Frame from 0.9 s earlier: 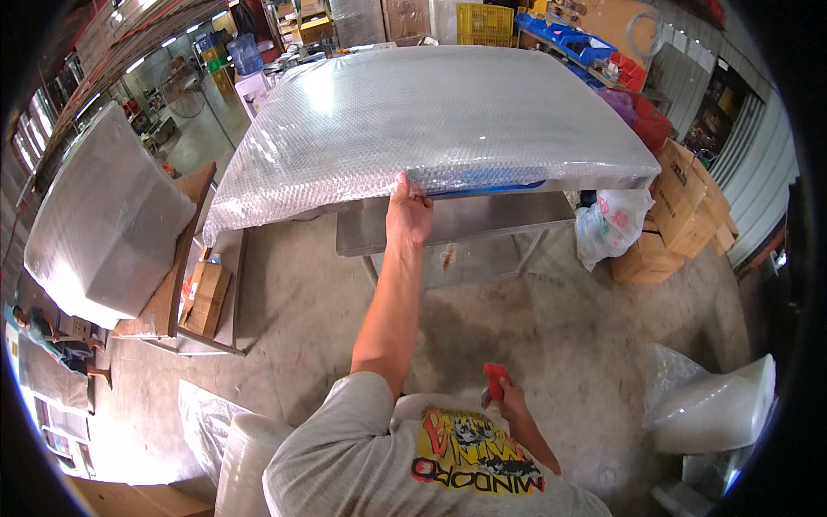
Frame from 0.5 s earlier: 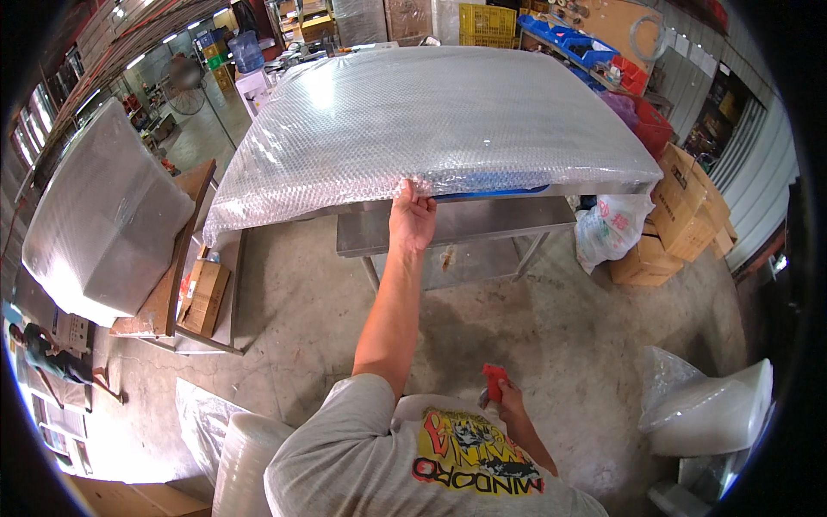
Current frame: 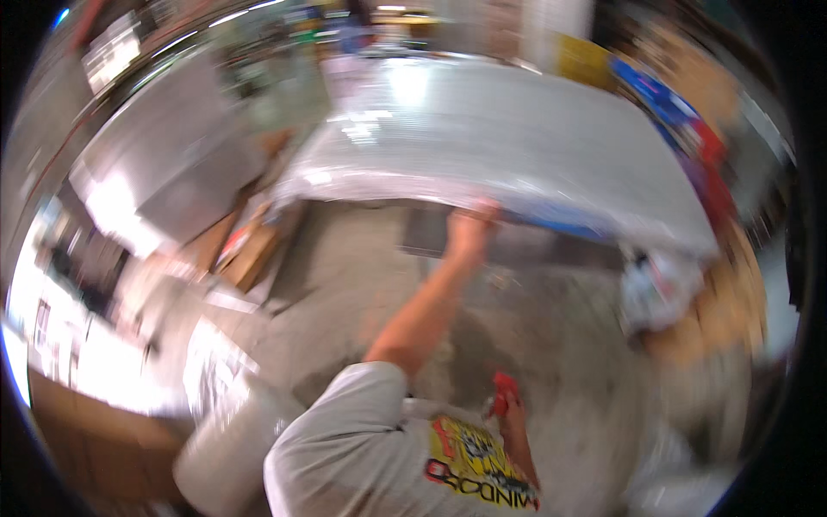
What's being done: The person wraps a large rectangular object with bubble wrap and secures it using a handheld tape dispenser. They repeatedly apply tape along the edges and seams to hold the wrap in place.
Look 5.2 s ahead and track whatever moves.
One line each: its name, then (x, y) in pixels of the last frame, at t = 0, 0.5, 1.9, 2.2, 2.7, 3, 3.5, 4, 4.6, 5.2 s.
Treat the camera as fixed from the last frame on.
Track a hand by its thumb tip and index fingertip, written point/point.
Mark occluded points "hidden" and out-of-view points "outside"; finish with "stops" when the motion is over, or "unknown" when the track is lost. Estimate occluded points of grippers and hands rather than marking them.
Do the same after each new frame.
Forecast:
red handheld tape dispenser: (501, 393) (475, 364) (362, 340) (358, 337) (333, 361) (313, 372) (288, 362) (275, 342) (277, 344) (271, 383)
left hand: (489, 202)/(495, 212) (407, 345)/(407, 346) (307, 429)/(308, 433) (308, 432)/(311, 436) (283, 430)/(286, 434) (277, 436)/(280, 438) (275, 420)/(278, 425) (268, 419)/(273, 423) (252, 415)/(256, 419) (252, 378)/(271, 382)
right hand: (508, 396)/(505, 392) (476, 360)/(474, 355) (358, 342)/(357, 338) (353, 338)/(353, 333) (332, 365)/(333, 356) (314, 374)/(315, 358) (285, 361)/(285, 350) (271, 343)/(272, 341) (274, 345)/(274, 338) (269, 384)/(272, 368)

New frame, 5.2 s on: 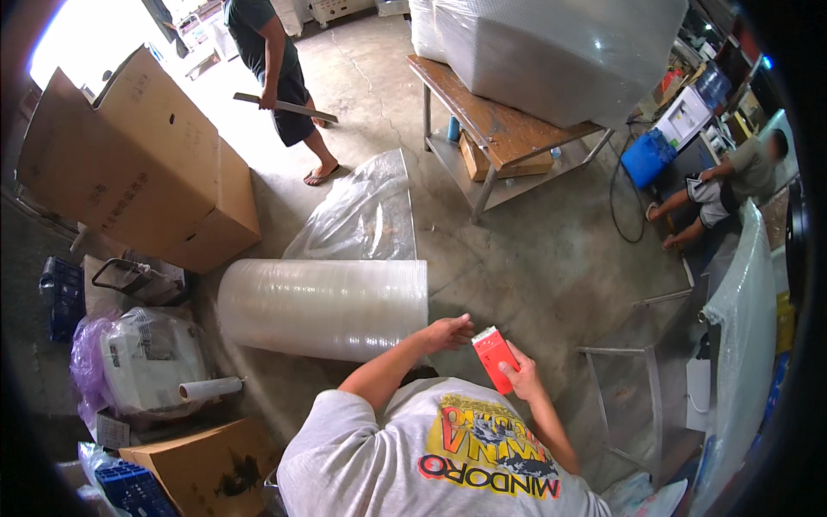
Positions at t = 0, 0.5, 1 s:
red handheld tape dispenser: (496, 359) (531, 426) (563, 438)
left hand: (465, 317)/(470, 329) (528, 392)/(528, 397) (557, 409)/(557, 408)
right hand: (500, 364)/(508, 343) (536, 434)/(545, 411) (565, 450)/(572, 425)

